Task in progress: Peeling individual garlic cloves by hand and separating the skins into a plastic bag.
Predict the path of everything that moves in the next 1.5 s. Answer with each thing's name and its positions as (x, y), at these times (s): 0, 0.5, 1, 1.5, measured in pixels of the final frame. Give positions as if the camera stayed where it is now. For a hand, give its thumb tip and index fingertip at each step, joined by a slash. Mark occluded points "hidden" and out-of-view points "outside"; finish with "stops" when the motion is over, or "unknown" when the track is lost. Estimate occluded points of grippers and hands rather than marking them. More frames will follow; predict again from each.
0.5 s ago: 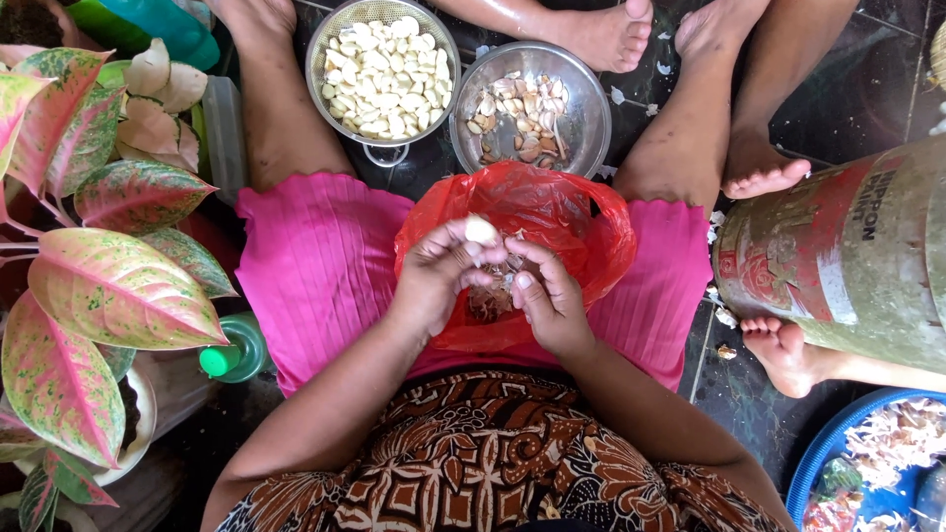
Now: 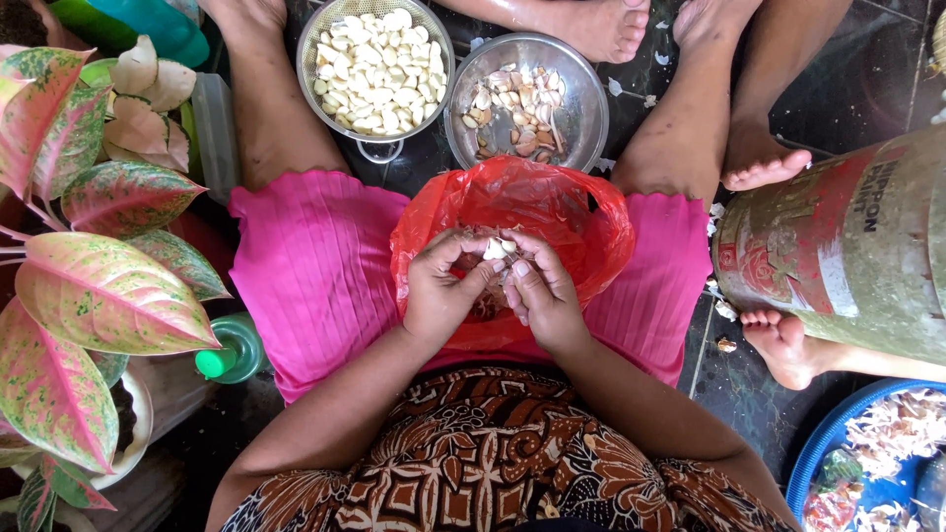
left hand: (505, 264)/(493, 247) (506, 273)/(492, 254) (493, 260)/(487, 252) (488, 252)/(486, 240)
right hand: (522, 263)/(510, 230) (540, 245)/(518, 238) (521, 267)/(505, 232) (518, 274)/(505, 238)

